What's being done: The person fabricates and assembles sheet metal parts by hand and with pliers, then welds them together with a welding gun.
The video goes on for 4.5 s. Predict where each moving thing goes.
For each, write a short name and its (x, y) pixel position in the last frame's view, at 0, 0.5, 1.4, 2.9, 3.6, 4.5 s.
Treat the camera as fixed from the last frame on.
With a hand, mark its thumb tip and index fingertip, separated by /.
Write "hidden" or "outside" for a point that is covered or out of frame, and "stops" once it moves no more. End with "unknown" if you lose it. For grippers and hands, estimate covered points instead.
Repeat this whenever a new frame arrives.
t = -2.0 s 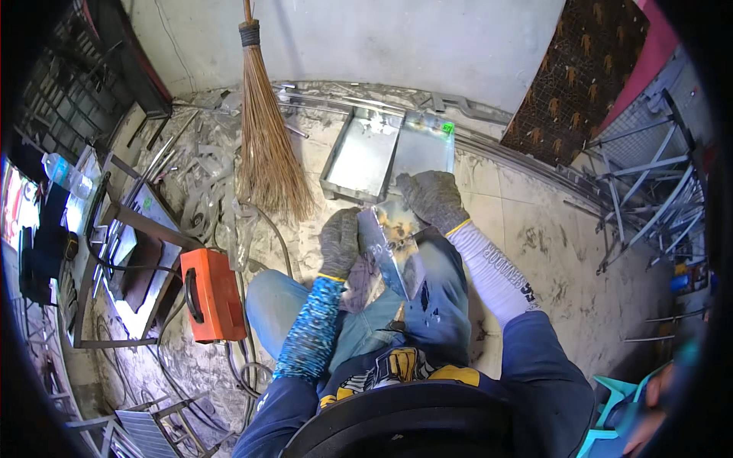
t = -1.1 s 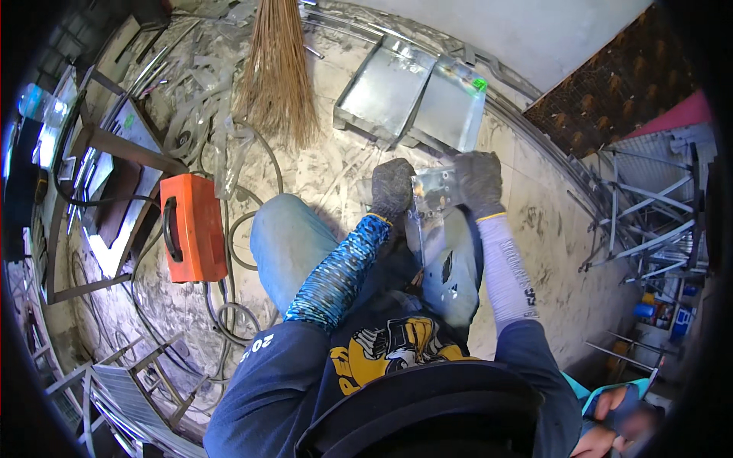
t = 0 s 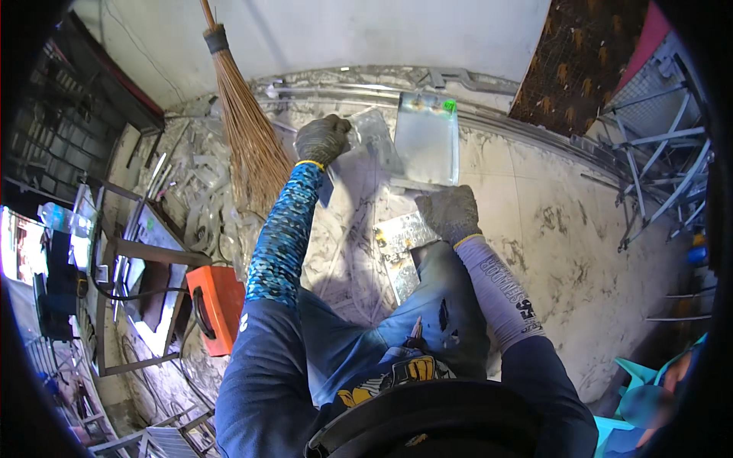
sheet metal tray with pointed tabs: (361, 143) (317, 122) (278, 64) (335, 156) (332, 160) (320, 177)
left hand: (343, 129)/(340, 129) (267, 104)/(269, 119) (175, 175)/(167, 162) (303, 123)/(298, 120) (333, 140)/(296, 114) (390, 232)/(375, 216)

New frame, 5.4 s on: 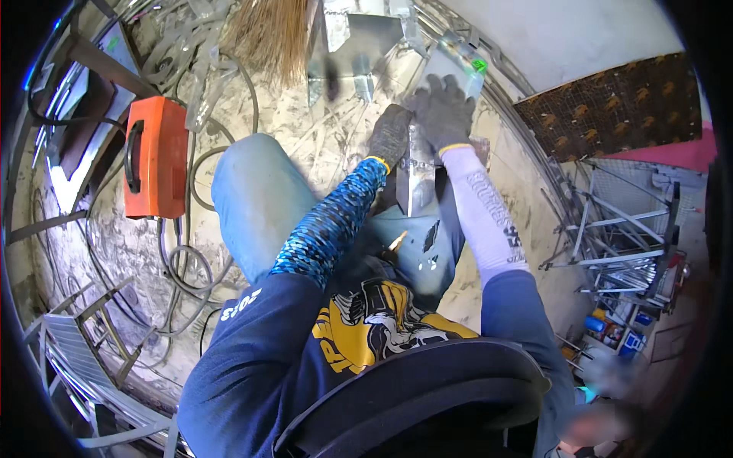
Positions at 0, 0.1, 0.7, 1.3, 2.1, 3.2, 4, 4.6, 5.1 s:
sheet metal tray with weld burn marks: (419, 169) (417, 175) (406, 181) (429, 158) (411, 162) (434, 163) (512, 149) (499, 176) (485, 156)
left hand: (400, 119)/(402, 112) (400, 122)/(401, 115) (392, 130)/(398, 126) (401, 134)/(400, 129) (400, 135)/(402, 131) (398, 124)/(401, 122) (447, 117)/(435, 70) (518, 130)/(516, 78) (520, 75)/(518, 62)
right hand: (410, 103)/(419, 88) (404, 107)/(413, 94) (413, 120)/(421, 102) (472, 135)/(496, 122) (422, 157)/(430, 123) (497, 155)/(476, 159) (549, 215)/(554, 171) (520, 240)/(531, 193) (523, 219)/(530, 158)

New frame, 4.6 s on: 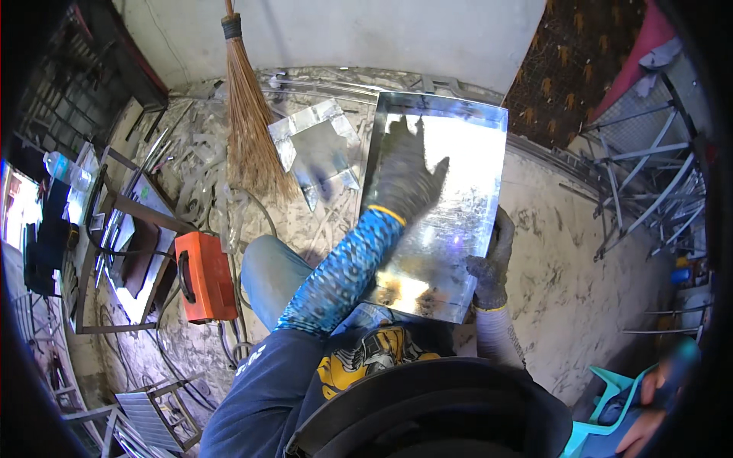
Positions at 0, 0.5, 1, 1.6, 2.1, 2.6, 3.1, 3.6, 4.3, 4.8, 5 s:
sheet metal tray with weld burn marks: (438, 208) (406, 201) (369, 212) (367, 154) (392, 161) (359, 151) (299, 149) (288, 134) (281, 131) (276, 136) (274, 129)
left hand: (447, 159)/(419, 117) (419, 113)/(418, 102) (317, 120)/(311, 114) (422, 186)/(435, 165) (433, 221)/(433, 202) (299, 163)/(303, 146) (259, 165)/(253, 152) (257, 169)/(236, 148) (260, 166)/(231, 152) (255, 170)/(231, 153) (255, 171)/(233, 153)
right hand: (472, 256)/(491, 205) (451, 236)/(463, 177) (430, 234)/(430, 177) (432, 192)/(431, 143) (460, 191)/(449, 148) (428, 152)/(442, 95) (342, 199)/(338, 192) (311, 209)/(323, 191) (344, 160)/(359, 139) (339, 172)/(356, 143) (318, 228)/(323, 209)

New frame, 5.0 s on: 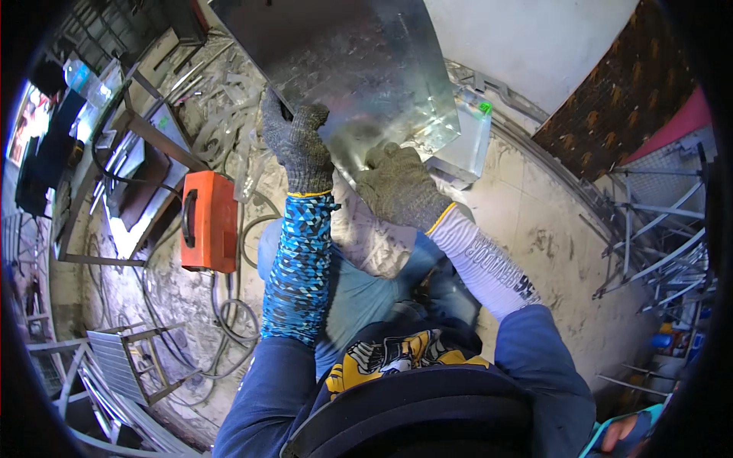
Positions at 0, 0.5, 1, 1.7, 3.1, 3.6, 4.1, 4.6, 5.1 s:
sheet metal tray with weld burn marks: (349, 69) (378, 84) (385, 96) (377, 97) (351, 98) (323, 99) (351, 108) (528, 127) (519, 217)
left hand: (315, 107)/(293, 83) (337, 107)/(325, 97) (336, 102)/(324, 82) (336, 102)/(304, 80) (317, 106)/(287, 78) (266, 120)/(271, 122) (293, 133)/(295, 132) (399, 166)/(389, 127) (342, 191)/(337, 163)
right hand: (363, 190)/(371, 171) (390, 145)/(409, 140) (370, 184)/(359, 166) (419, 177)/(416, 136) (444, 214)/(446, 203) (433, 210)/(436, 198) (426, 203)/(414, 189) (537, 217)/(533, 203) (501, 271)/(495, 264)

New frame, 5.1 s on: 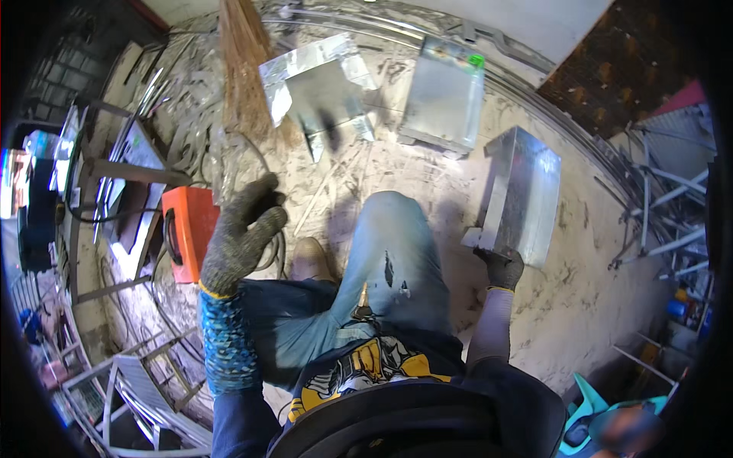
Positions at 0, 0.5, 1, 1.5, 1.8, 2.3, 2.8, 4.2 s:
sheet metal tray with weld burn marks: (519, 197) (516, 147) (515, 128) stops
sheet metal tray with pointed tabs: (320, 92) (320, 92) (320, 92) (345, 119) (348, 157) (354, 138) (367, 93) (365, 115)
left hand: (280, 215)/(273, 180) (304, 234)/(289, 199) (326, 101)/(314, 65) (332, 122)/(323, 88) (332, 185)/(331, 142) (343, 200)/(345, 197) (326, 91)/(324, 76) (93, 261)/(109, 265)
right hand: (504, 250)/(497, 242) (510, 188)/(500, 192) unknown

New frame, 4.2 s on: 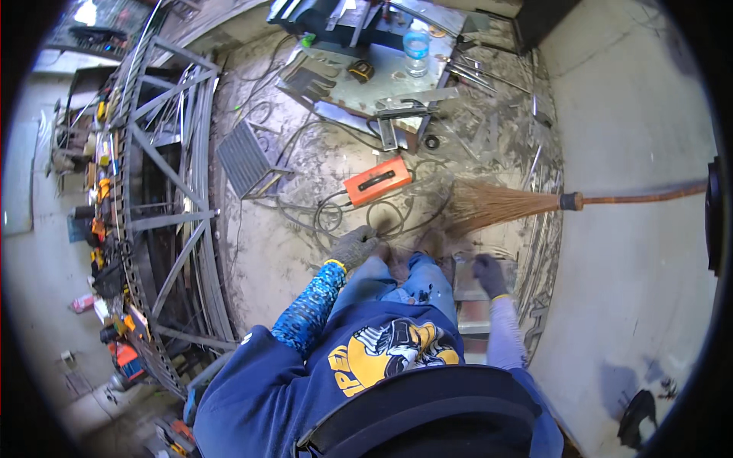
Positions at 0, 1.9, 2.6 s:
welding electrode holder with cable: (401, 112) (325, 195) (388, 264)
left hand: (373, 239)/(370, 234) (347, 208)/(339, 179) (278, 220)/(282, 219)
right hand: (474, 259)/(473, 255) (379, 202)/(379, 209) (418, 273)/(420, 276)

